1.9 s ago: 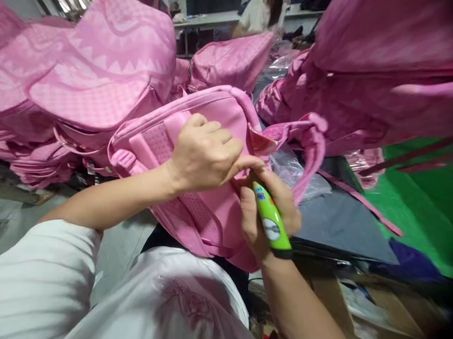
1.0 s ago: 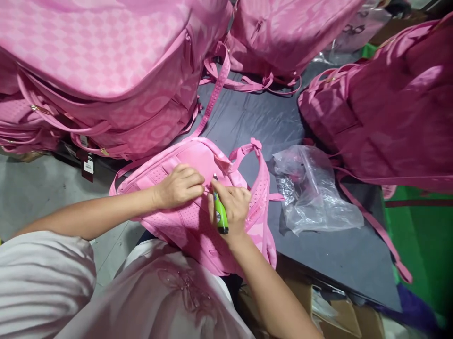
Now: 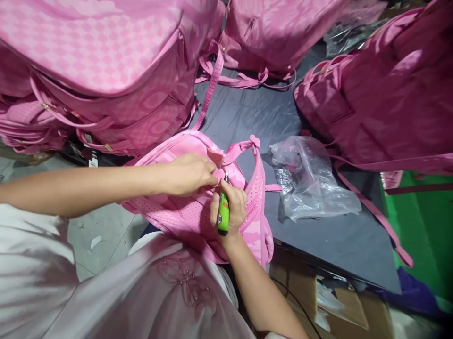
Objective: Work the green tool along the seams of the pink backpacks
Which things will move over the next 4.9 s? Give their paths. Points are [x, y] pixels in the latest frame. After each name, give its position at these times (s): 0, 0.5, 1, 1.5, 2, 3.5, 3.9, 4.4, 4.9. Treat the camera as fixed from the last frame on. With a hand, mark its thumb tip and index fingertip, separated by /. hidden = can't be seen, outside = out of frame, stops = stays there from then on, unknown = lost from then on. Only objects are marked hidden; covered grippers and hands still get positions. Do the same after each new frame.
green pen-shaped tool: [224, 210] [225, 212] [214, 200] [226, 217] [226, 210] [240, 191] [223, 177] [220, 183] [218, 182]
left hand: [204, 184]/[205, 187] [201, 177]/[199, 178] [199, 181]/[199, 176] [203, 184]/[206, 183] [197, 186]/[188, 172] [210, 168]/[238, 144] [208, 163]/[225, 136] [206, 168]/[228, 135] [210, 163]/[226, 139]
right hand: [217, 194]/[221, 182] [220, 195]/[223, 183] [207, 185]/[209, 173] [219, 197]/[228, 185] [220, 194]/[226, 183] [221, 183]/[224, 180] [211, 176]/[211, 174] [213, 181]/[210, 177] [208, 180]/[205, 177]

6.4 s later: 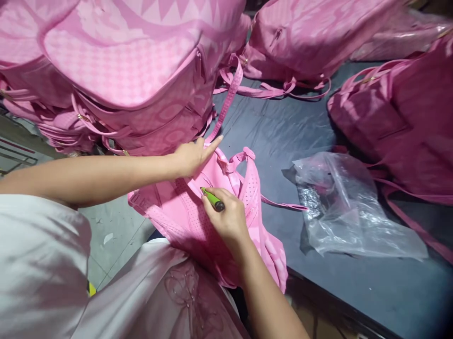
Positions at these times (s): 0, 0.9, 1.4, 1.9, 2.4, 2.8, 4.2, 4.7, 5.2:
green pen-shaped tool: [212, 199] [203, 183] [203, 183] [200, 180] [202, 182] [257, 204] hidden hidden outside
pink patterned backpack: [210, 217] [215, 215] [214, 216] [210, 216] [206, 210] [185, 200] [195, 206] [195, 206] [187, 194]
left hand: [192, 171]/[219, 138] [193, 162]/[210, 138] [194, 161]/[211, 138] [193, 160]/[211, 137] [194, 160]/[211, 137] [203, 154]/[214, 135] [199, 159]/[213, 137] [198, 159]/[213, 136] [198, 159]/[210, 135]
right hand: [204, 195]/[201, 189] [197, 179]/[195, 172] [196, 177]/[195, 171] [196, 177]/[195, 171] [195, 178]/[194, 173] [258, 195]/[254, 196] [392, 273]/[385, 266] [402, 286]/[383, 278] outside

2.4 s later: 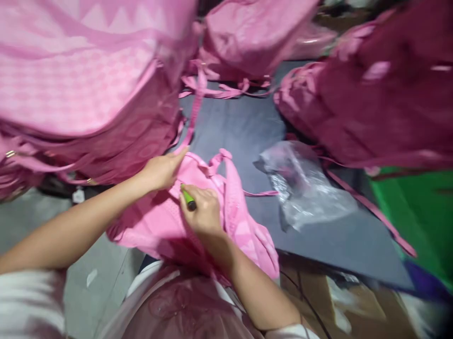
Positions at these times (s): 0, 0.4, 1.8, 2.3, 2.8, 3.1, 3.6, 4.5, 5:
green pen-shaped tool: [188, 198] [246, 213] hidden hidden outside [377, 271] [297, 223] [179, 184] [229, 193]
pink patterned backpack: [195, 218] [172, 215] [183, 218] [183, 218] [172, 206] [181, 213] [198, 222] [193, 224] [199, 226]
black tag card with pink emblem: hidden hidden hidden hidden [405, 287] [329, 241] [245, 206] hidden hidden
left hand: [173, 175]/[185, 148] [182, 168]/[188, 146] [179, 173]/[187, 147] [178, 173]/[187, 147] [177, 172]/[183, 145] [181, 175]/[188, 147] [177, 177]/[189, 149] [166, 193]/[165, 162] [166, 191]/[167, 165]
right hand: [179, 195]/[176, 190] [245, 204]/[241, 205] [341, 229]/[335, 224] [350, 239]/[337, 236] [413, 292]/[401, 288] [338, 251]/[327, 245] [260, 209]/[250, 200] [173, 188]/[175, 186] [228, 192]/[222, 193]

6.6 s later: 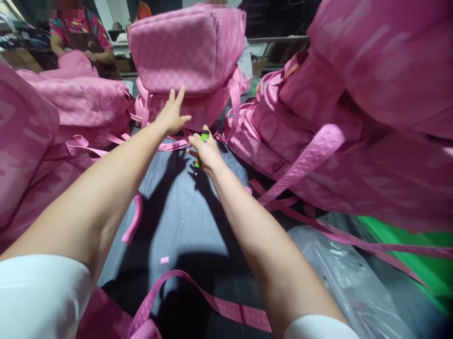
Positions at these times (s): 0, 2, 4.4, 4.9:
green pen-shaped tool: [202, 151] outside outside outside
pink patterned backpack: [117, 320] [166, 276] [177, 170] [177, 170]
pink patterned backpack: [188, 52] [179, 98] stops
pink patterned backpack: [21, 132] [21, 132] outside outside
right hand: [189, 143]/[197, 130] outside outside outside

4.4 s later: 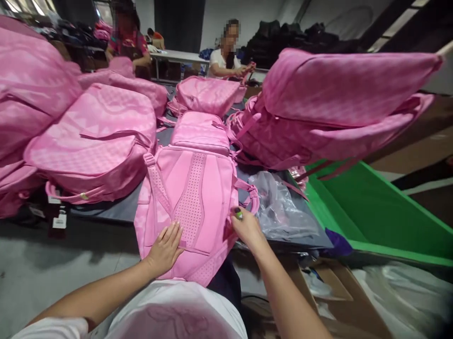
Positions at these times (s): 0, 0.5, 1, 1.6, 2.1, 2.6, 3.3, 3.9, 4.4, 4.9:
green pen-shaped tool: [238, 215] [236, 213] [226, 219] [221, 209] [215, 199] [251, 178] [235, 203] [236, 198] [233, 194] [240, 200]
pink patterned backpack: [188, 209] [200, 203] [197, 197] [194, 189] [191, 191] [192, 186] [193, 185] [192, 183] [191, 183] [192, 193]
left hand: [186, 248]/[184, 229] [235, 204]/[225, 196] [212, 188]/[207, 175] [211, 192]/[209, 194] [208, 199]/[207, 191] [215, 195]/[217, 187] [217, 201]/[210, 200] [216, 201]/[210, 199] [216, 201]/[211, 200] [209, 197]/[208, 191]
right hand: [229, 211]/[228, 207] [229, 214]/[236, 210] [220, 217]/[226, 216] [223, 203]/[212, 198] [216, 186]/[214, 191] [250, 168]/[238, 176] [220, 198]/[222, 203] [219, 196]/[222, 202] [219, 194]/[222, 203] [224, 196]/[225, 198]

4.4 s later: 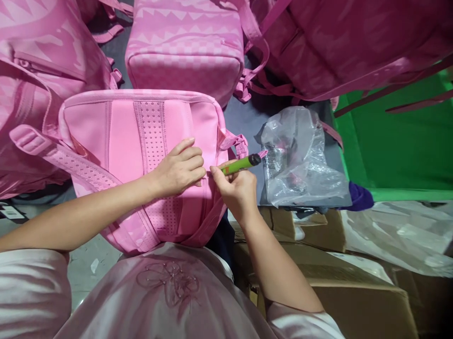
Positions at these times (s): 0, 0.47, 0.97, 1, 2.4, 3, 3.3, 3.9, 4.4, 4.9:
green pen-shaped tool: [236, 166] [247, 179] outside outside [170, 194] [164, 192] [165, 192] [156, 190] [157, 190] [149, 189]
pink patterned backpack: [145, 169] [156, 178] [84, 338] [92, 319] [149, 215] [148, 206] [150, 205] [148, 207] [144, 209] [144, 209]
left hand: [207, 179]/[199, 174] [197, 169]/[194, 161] [158, 330]/[121, 319] [153, 301]/[122, 298] [147, 163]/[162, 121] [145, 162]/[162, 122] [148, 156]/[159, 121] [144, 156]/[157, 122] [134, 153]/[146, 118] [135, 154]/[147, 118]
right hand: [211, 168]/[216, 179] [220, 175]/[221, 173] [243, 324]/[260, 274] [229, 302]/[238, 253] [154, 192]/[161, 180] [156, 193]/[150, 183] [158, 193]/[152, 183] [147, 189]/[142, 181] [147, 190]/[144, 179] [146, 191]/[136, 181]

